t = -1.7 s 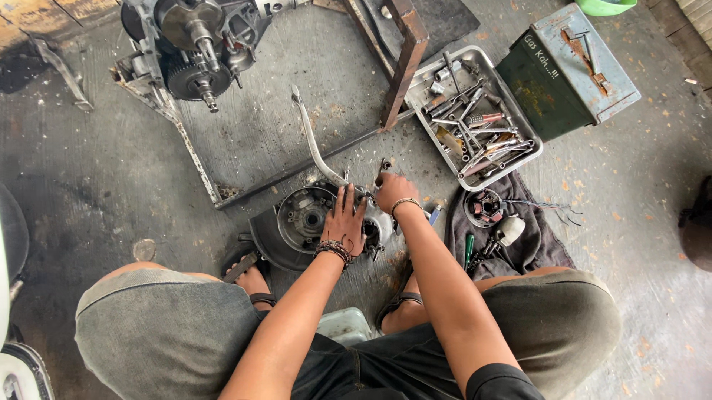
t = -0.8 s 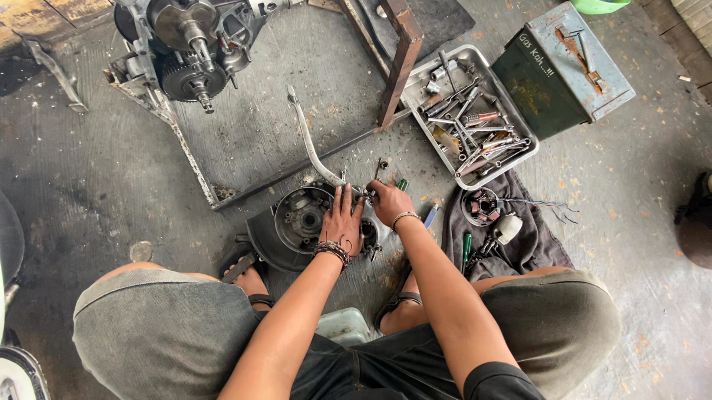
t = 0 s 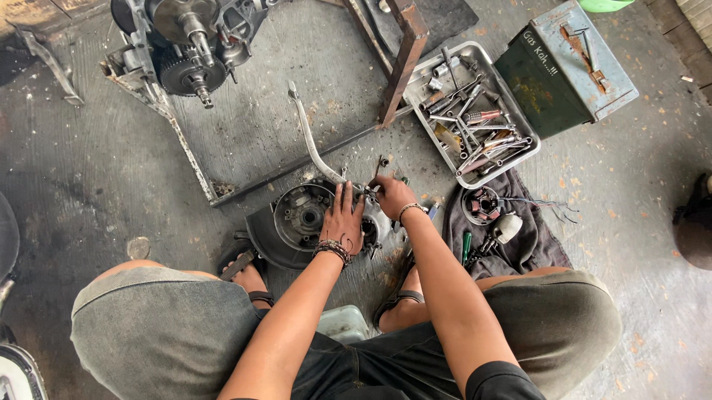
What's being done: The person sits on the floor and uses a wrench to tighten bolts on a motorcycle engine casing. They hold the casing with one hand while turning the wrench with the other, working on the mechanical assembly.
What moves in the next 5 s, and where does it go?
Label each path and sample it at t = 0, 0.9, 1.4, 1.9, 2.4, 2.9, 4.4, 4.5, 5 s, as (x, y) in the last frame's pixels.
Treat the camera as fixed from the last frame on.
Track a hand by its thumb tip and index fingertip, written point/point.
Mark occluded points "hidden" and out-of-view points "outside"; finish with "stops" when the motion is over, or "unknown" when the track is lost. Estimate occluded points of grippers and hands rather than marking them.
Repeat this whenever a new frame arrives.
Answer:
left hand: (360, 234)/(361, 197) (362, 232)/(362, 197) (359, 235)/(361, 199) (355, 230)/(361, 196) (346, 215)/(347, 187) (349, 217)/(349, 188) stops

